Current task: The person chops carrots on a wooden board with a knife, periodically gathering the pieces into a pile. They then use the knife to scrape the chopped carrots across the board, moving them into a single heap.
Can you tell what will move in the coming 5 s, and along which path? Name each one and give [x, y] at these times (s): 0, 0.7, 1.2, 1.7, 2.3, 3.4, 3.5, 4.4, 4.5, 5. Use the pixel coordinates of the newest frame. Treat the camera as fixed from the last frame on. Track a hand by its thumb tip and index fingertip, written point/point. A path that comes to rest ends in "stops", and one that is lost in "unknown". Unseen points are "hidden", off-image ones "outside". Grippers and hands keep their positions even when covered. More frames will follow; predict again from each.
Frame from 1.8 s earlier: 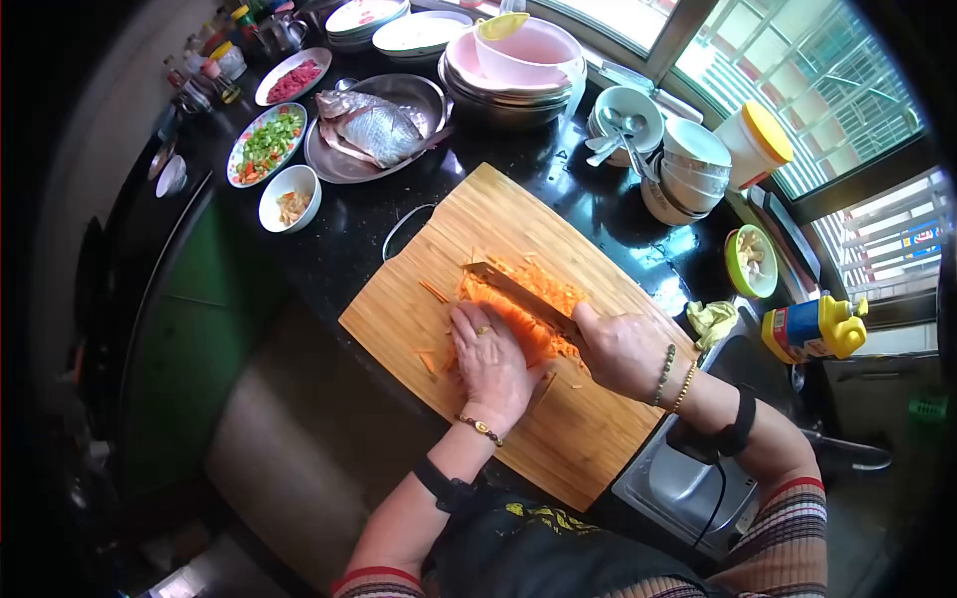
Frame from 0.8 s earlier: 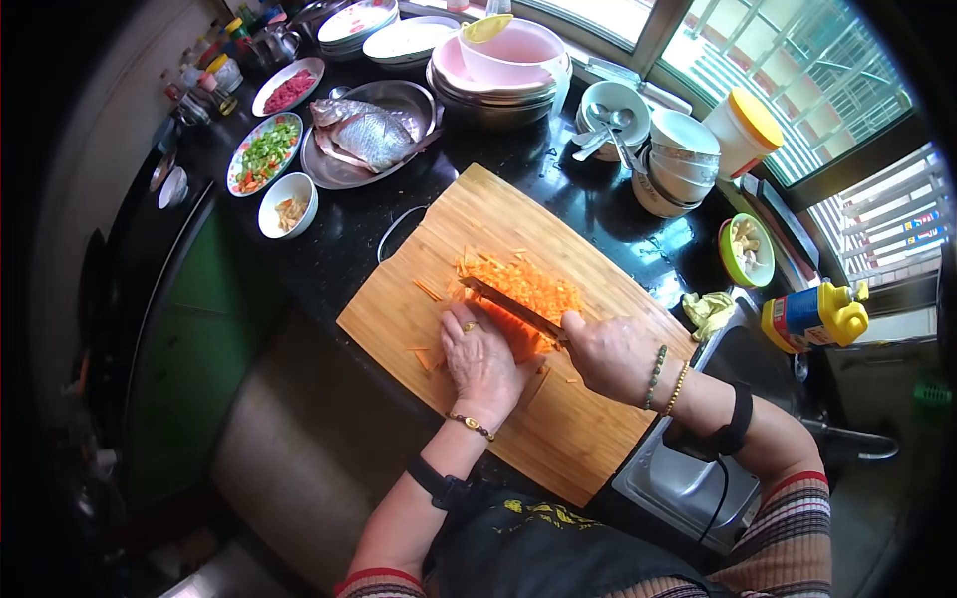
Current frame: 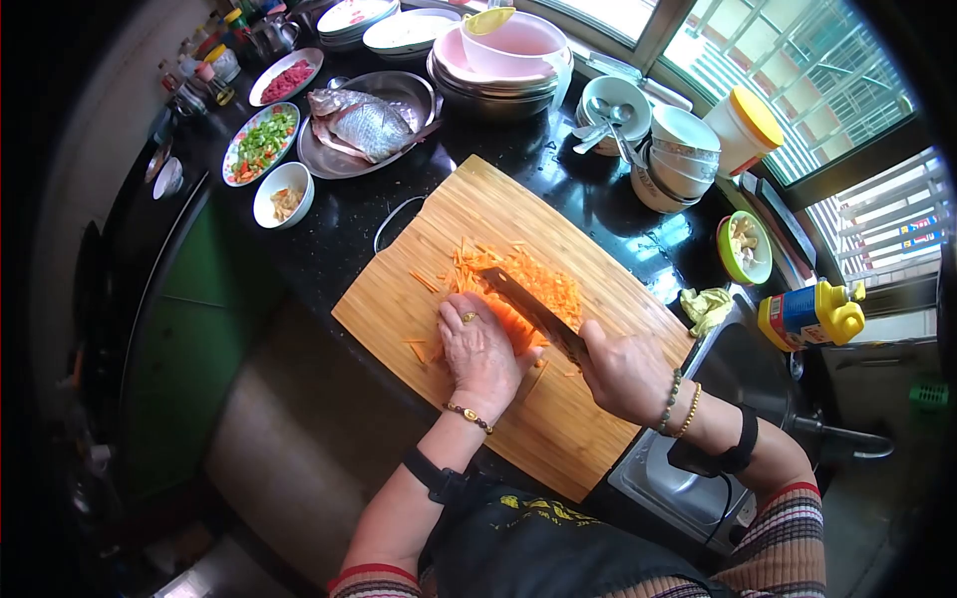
cleaver knife: [532, 308] [541, 303] [516, 308] [532, 303] [501, 297] [494, 282] [505, 282] [528, 303] [536, 312] [511, 313]
right hand: [589, 360]/[597, 349] [590, 365]/[600, 357] [562, 370]/[569, 357] [574, 352]/[587, 344] [561, 342]/[567, 329] [541, 330]/[553, 319] [553, 332]/[566, 322] [571, 358]/[583, 352] [583, 368]/[595, 362] [559, 369]/[564, 360]

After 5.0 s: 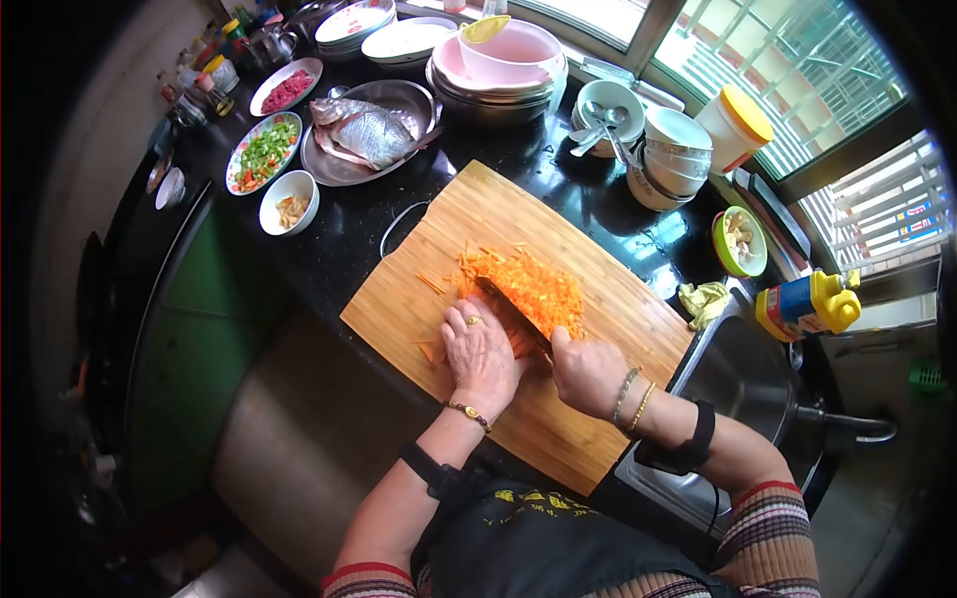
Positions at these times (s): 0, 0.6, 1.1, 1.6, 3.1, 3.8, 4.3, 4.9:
cleaver knife: [516, 311] [532, 325] [517, 312] [529, 313] [500, 289] [499, 284] [493, 301] [485, 304]
left hand: [523, 357]/[469, 295] [526, 359]/[472, 302] [521, 361]/[471, 297] [490, 301]/[425, 271] [524, 356]/[469, 304] [518, 355]/[458, 300] [517, 350]/[478, 319] [519, 358]/[467, 325]
right hand: [563, 363]/[568, 354] [581, 380]/[592, 371] [557, 366]/[565, 358] [569, 356]/[581, 347] [551, 332]/[565, 325] [551, 329]/[563, 322] [562, 343]/[563, 333] [545, 344]/[546, 331]

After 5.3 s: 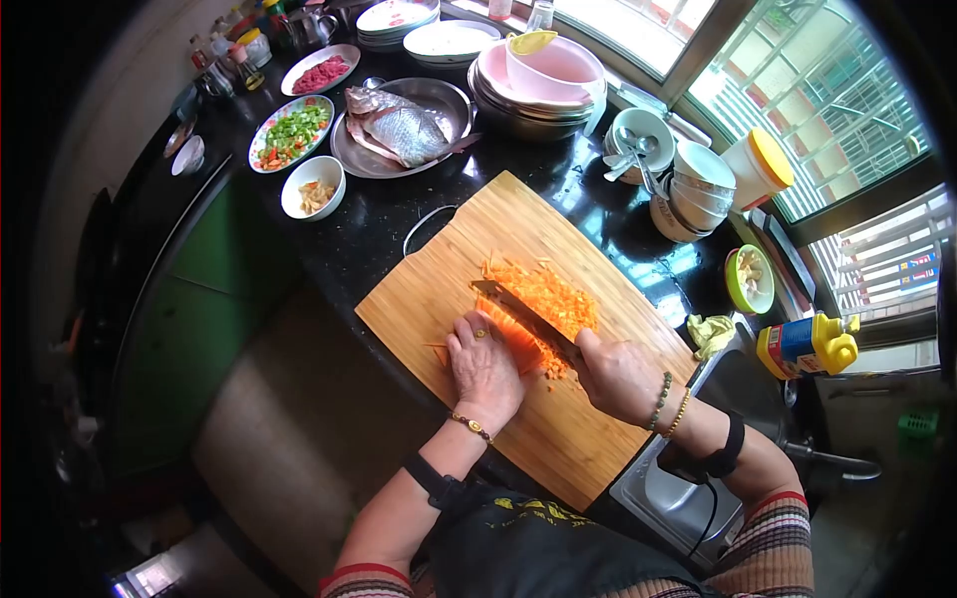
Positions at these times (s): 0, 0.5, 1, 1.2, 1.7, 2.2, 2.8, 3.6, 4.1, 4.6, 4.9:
cleaver knife: [528, 317] [511, 316] [544, 340] [539, 341] [543, 329] [534, 338] [550, 345] [539, 318] [503, 318] [513, 320] [503, 320]
left hand: [532, 368]/[485, 326] [538, 369]/[484, 323] [532, 375]/[485, 321] [529, 376]/[486, 325] [528, 376]/[483, 326] [525, 371]/[484, 326] [528, 382]/[484, 318] [525, 378]/[481, 328] [523, 371]/[484, 338] [529, 373]/[490, 338] [529, 375]/[488, 347]
right hand: [582, 364]/[593, 355] [559, 360]/[568, 350] [590, 397]/[598, 386] [584, 395]/[593, 383] [583, 389]/[591, 380] [566, 391]/[578, 383] [587, 404]/[598, 394] [575, 374]/[586, 362] [554, 358]/[560, 348] [571, 367]/[577, 354] [547, 365]/[556, 351]

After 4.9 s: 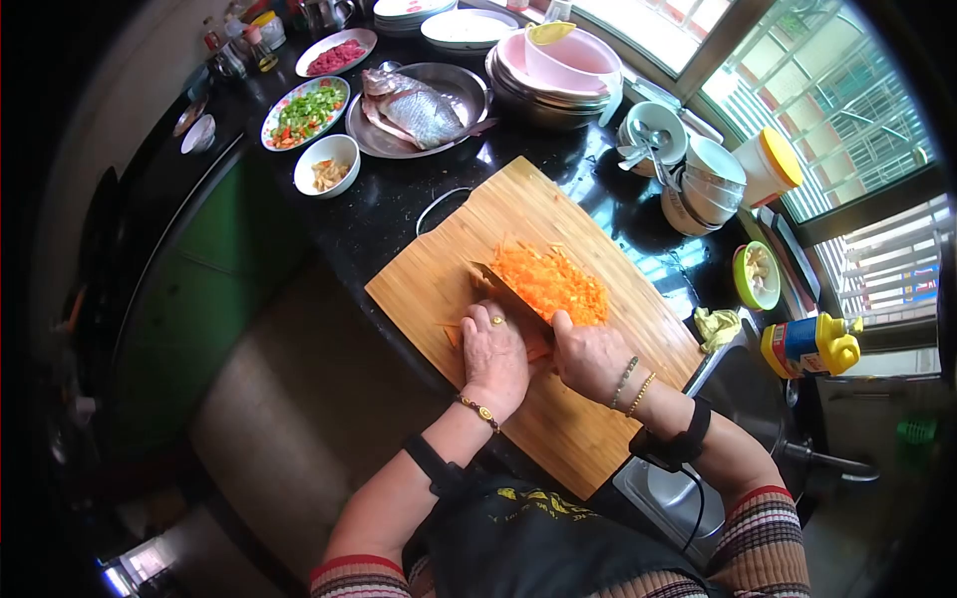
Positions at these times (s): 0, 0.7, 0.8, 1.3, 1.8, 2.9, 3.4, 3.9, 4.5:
cleaver knife: [516, 300] [523, 310] [532, 304] [549, 333] [532, 316] [549, 308] [506, 304] [518, 305] [545, 314]
left hand: [538, 358]/[498, 329] [531, 362]/[492, 322] [536, 364]/[495, 314] [525, 358]/[492, 312] [513, 347]/[493, 317] [529, 366]/[486, 304] [523, 351]/[493, 325] [531, 352]/[495, 316] [530, 370]/[486, 312]
right hand: [558, 348]/[568, 334] [561, 359]/[572, 350] [568, 359]/[577, 350] [585, 395]/[594, 384] [565, 376]/[575, 367] [588, 361]/[600, 355] [557, 343]/[565, 336] [570, 350]/[579, 339] [583, 370]/[594, 360]

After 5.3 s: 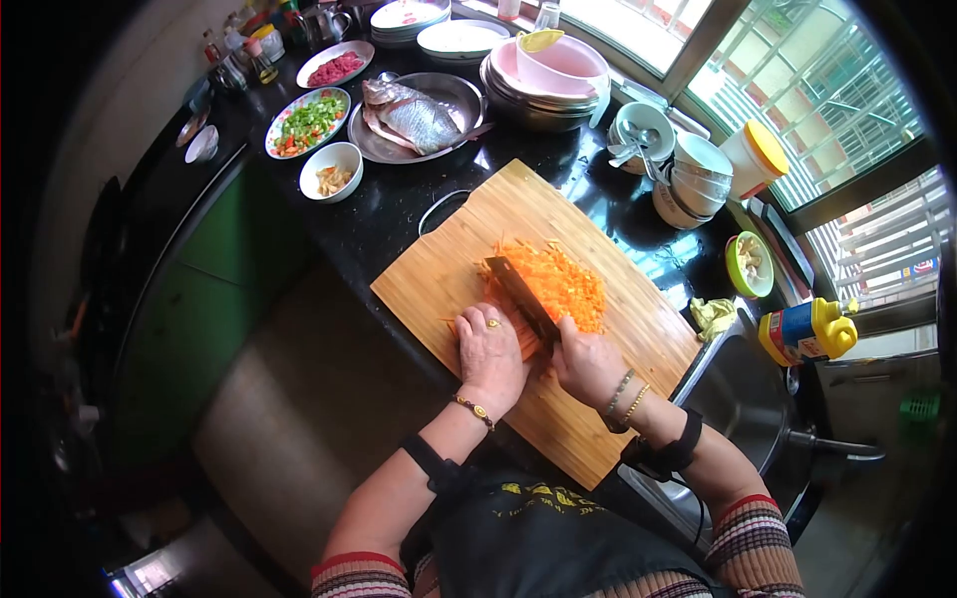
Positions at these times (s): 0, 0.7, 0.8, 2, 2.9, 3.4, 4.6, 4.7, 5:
cleaver knife: [523, 299] [532, 319] [527, 316] [515, 297] [535, 318] [515, 316] [539, 318] [540, 320] [527, 322]
right hand: [558, 353]/[568, 342] [577, 370]/[584, 357] [569, 366]/[577, 353] [563, 343]/[571, 335] [582, 369]/[595, 361] [558, 364]/[567, 355] [572, 370]/[585, 363] [578, 375]/[590, 368] [567, 376]/[576, 367]

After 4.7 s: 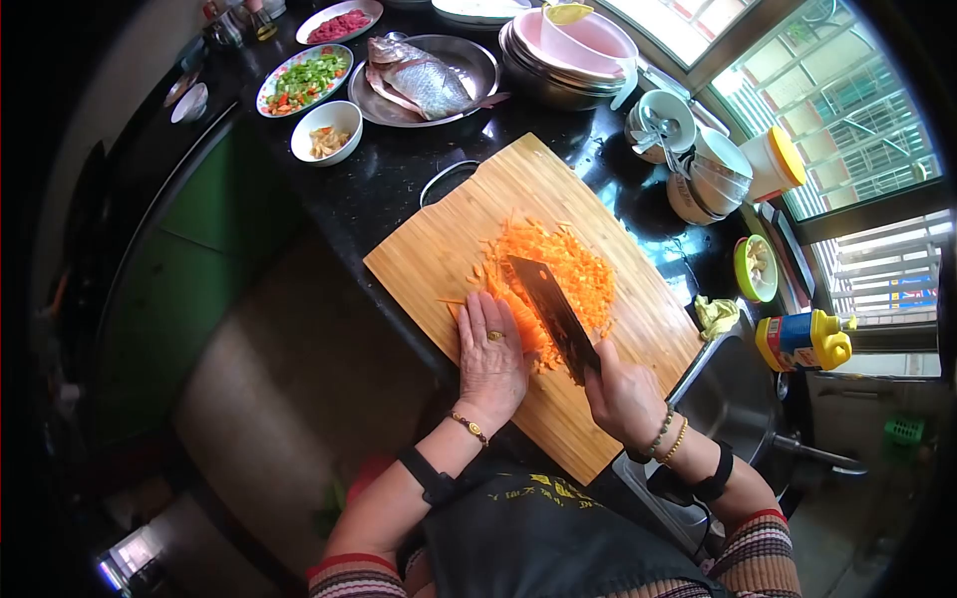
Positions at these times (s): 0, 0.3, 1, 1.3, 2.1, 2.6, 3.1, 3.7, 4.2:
cleaver knife: [553, 309] [538, 311] [542, 317] [517, 302] [505, 290] [514, 288] [514, 287] [521, 306] [532, 298]
left hand: [531, 351]/[500, 299] [530, 350]/[498, 298] [529, 350]/[498, 300] [530, 345]/[501, 303] [533, 349]/[498, 295] [531, 353]/[488, 300] [530, 355]/[488, 299] [525, 348]/[520, 330] [518, 356]/[517, 336]
right hand: [591, 371]/[604, 365] [578, 372]/[589, 363] [581, 376]/[593, 368] [550, 359]/[563, 351] [555, 338]/[566, 329] [565, 337]/[579, 330] [561, 340]/[573, 332] [580, 358]/[584, 350] [573, 356]/[584, 347]

